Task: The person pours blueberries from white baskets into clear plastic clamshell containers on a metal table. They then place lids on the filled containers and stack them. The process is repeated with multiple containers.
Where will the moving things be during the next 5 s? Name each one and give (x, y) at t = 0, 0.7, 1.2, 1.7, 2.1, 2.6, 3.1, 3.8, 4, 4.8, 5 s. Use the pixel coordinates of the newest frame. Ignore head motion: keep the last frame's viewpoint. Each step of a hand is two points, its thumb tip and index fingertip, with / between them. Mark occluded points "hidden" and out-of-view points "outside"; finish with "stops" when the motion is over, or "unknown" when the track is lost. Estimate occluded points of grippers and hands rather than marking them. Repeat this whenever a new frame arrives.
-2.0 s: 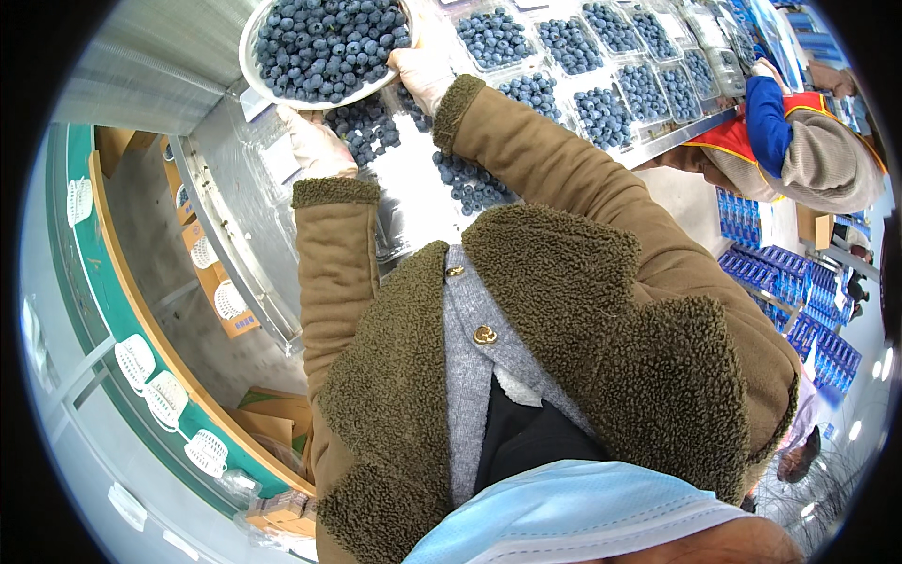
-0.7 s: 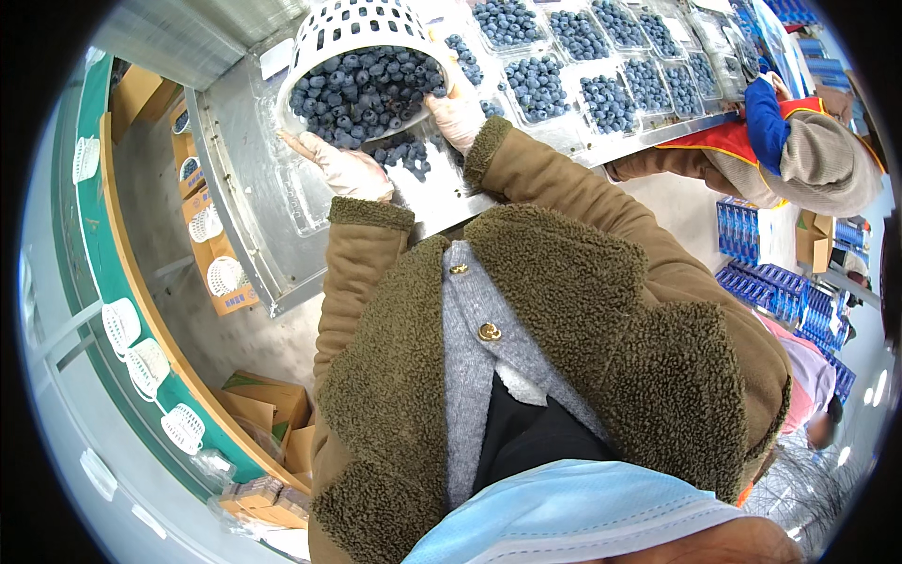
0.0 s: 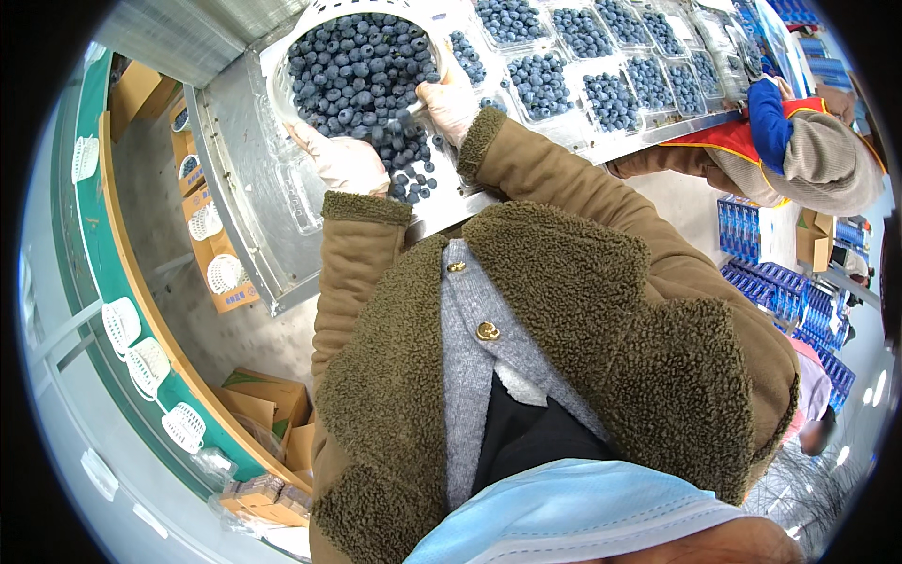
white perforated basket of blueberries: (359, 68) (301, 106) (286, 121) (281, 109) (287, 103) (306, 68) (596, 113) (536, 248) (520, 243) (514, 248) (514, 248)
left hand: (315, 121)/(296, 110) (263, 180)/(251, 170) (255, 191)/(252, 176) (242, 183)/(239, 168) (234, 185)/(230, 167) (238, 181)/(239, 164) (261, 170)/(249, 151) (299, 237)/(269, 211) (283, 232)/(251, 216) (291, 235)/(285, 209) (303, 230)/(296, 205)
right hand: (416, 86)/(415, 39) (357, 120)/(354, 61) (340, 124)/(323, 63) (330, 118)/(315, 74) (338, 117)/(325, 66) (354, 100)/(373, 51) (632, 162)/(642, 121) (529, 270)/(539, 267) (514, 261)/(518, 260) (527, 279)/(533, 277) (566, 279)/(571, 271)

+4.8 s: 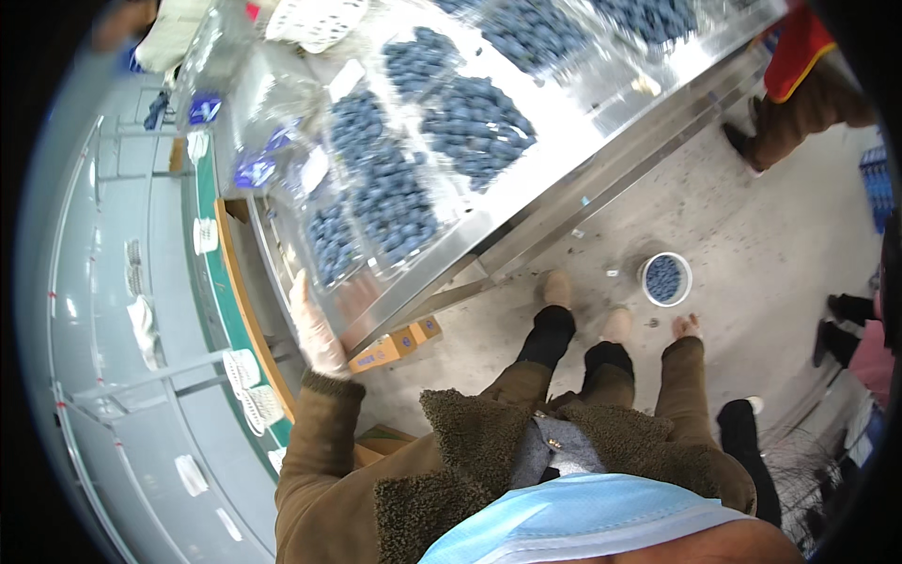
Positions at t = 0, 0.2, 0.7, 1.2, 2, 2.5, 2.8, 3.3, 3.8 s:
stack of empty clear clamshells: (271, 120) (271, 120) (271, 120) (271, 120) (313, 102) (308, 108) (313, 111) (304, 113) (304, 110)
left hand: (302, 298)/(307, 273) (320, 292)/(319, 267) (231, 285)/(225, 262) (237, 155)/(246, 152) (252, 113)/(272, 106) (246, 115)/(265, 110) stops
right hand: (684, 317)/(692, 313) (717, 316)/(725, 302) (322, 208)/(330, 136) (239, 76)/(252, 44) (305, 43)/(342, 31) (289, 5)/outside (304, 10)/(320, 2) (290, 21)/(310, 15) (284, 29)/(298, 14)

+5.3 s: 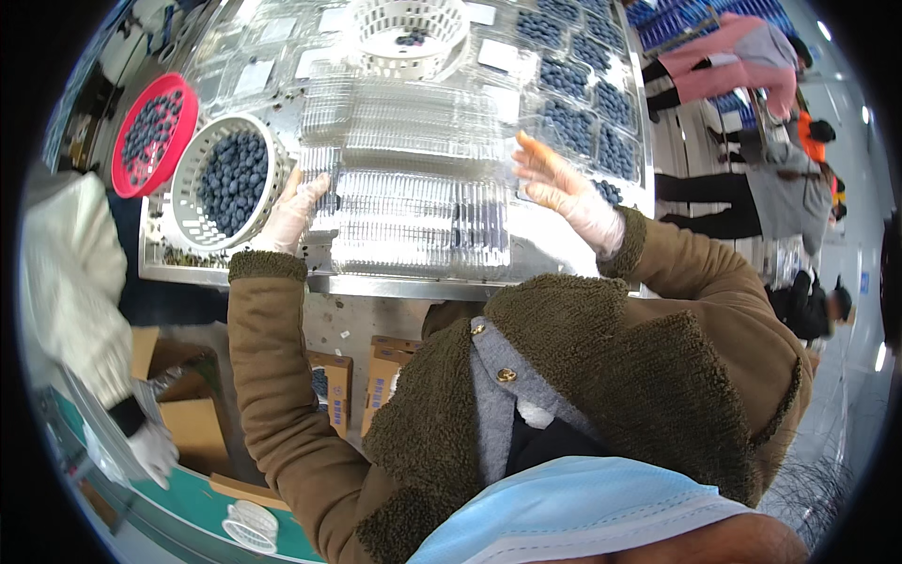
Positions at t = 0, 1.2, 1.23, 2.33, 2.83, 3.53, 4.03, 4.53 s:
stack of empty clear clamshells: (409, 172) (405, 173) (404, 177) (428, 172) (407, 159) (360, 161) (399, 140) (412, 100)
empty clear clamshell with label: hidden (511, 136) (532, 137) hidden hidden (458, 202) (547, 62) outside
left hand: (328, 176)/(316, 160) (323, 175)/(308, 156) (323, 175)/(311, 155) (357, 170)/(345, 125) (360, 175)/(323, 94) (381, 143)/(332, 62) (426, 152)/(392, 70) (399, 180)/(297, 153)
right hand: (524, 184)/(521, 134) (535, 150)/(522, 112) (544, 140)/(529, 105) (528, 176)/(514, 162) (509, 188)/(483, 163) (441, 154)/(418, 140) (587, 71)/(575, 39) outside

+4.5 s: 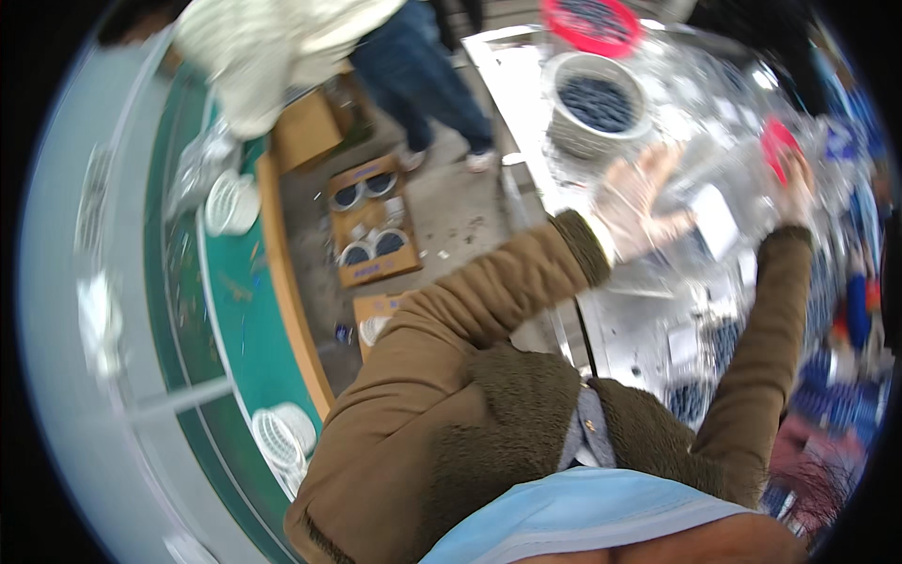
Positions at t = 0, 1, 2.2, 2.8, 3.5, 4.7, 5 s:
stack of empty clear clamshells: (712, 211) (698, 197) (689, 189) stops
empty clear clamshell with label: (839, 162) (818, 156) (709, 294) (721, 331) (685, 368) (687, 361) (679, 368)
clear clamshell filled with blueberries: (688, 402) (688, 402) (688, 402) (688, 402) (688, 402) (688, 402) (700, 385)
left hand: (685, 221)/(672, 146) (662, 226)/(633, 155) (692, 398)/(710, 258) (707, 326)/(711, 309) (682, 344)/(687, 342) (708, 340)/(705, 323) (690, 341)/(685, 324)
right hand: (795, 156)/(792, 147) (797, 162)/(789, 153) (663, 357)/(668, 345) (698, 416)/(720, 401) (685, 411)/(692, 399) (714, 404)/(721, 391) (703, 316)/(707, 306)

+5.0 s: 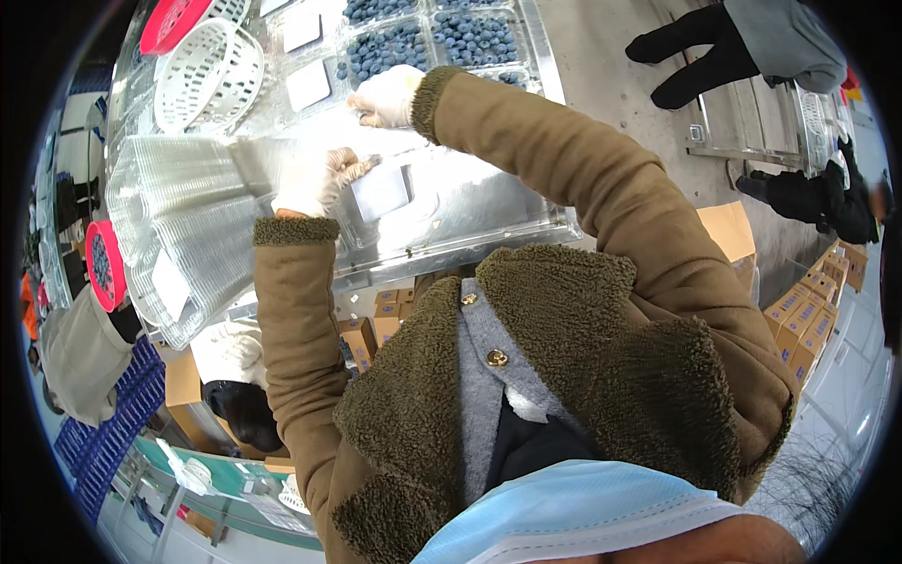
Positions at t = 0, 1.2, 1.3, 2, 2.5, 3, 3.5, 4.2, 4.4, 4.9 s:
empty clear clamshell with label: (409, 190) (347, 152) (346, 153) (343, 143) (346, 156) stops
clear clamshell filled with blueberries: (486, 96) (478, 121) (479, 120) (467, 129) (462, 129) (473, 142) (486, 108) (483, 116) stops
left hand: (376, 168)/(360, 168) (363, 175)/(359, 149) (351, 169)/(342, 150) (309, 102)/(311, 122) (336, 186)/(294, 181) (418, 223)/(401, 210) (382, 198)/(374, 189) (314, 303)/(303, 295) (312, 304)/(302, 296) (420, 211)/(423, 188)
right hand: (366, 119)/(359, 105) (416, 106)/(409, 93) (432, 98)/(423, 84) (397, 117)/(392, 103) (379, 97)/(371, 88) (378, 118)/(359, 113) (424, 137)/(415, 121) (150, 153)/(144, 154) (132, 166)/(129, 167) (488, 106)/(478, 99)

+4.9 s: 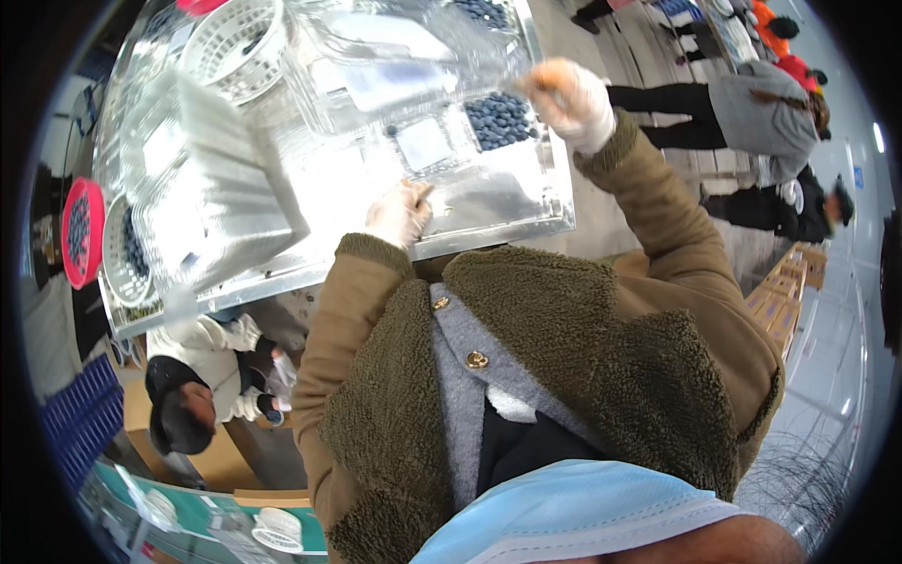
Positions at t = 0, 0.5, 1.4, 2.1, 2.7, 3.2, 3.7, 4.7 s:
empty clear clamshell with label: (395, 68) (436, 196) (369, 198) (357, 212) (357, 212) (357, 212) (357, 212) hidden
empty clear clamshell with label: (409, 68) (451, 196) (470, 187) (481, 200) (461, 201) (461, 201) (461, 201) hidden
left hand: (428, 200)/(430, 180) (344, 223)/(342, 205) (327, 243)/(318, 224) (488, 190)/(492, 177) (415, 143)/(393, 128) (462, 211)/(416, 226) (465, 212)/(411, 237) (472, 214)/(449, 231)
right hand: (528, 89)/(526, 80) (495, 224)/(484, 211) (432, 229)/(405, 216) (570, 194)/(563, 180) (594, 137)/(584, 131) outside (529, 70)/(528, 66) (508, 104)/(513, 110)

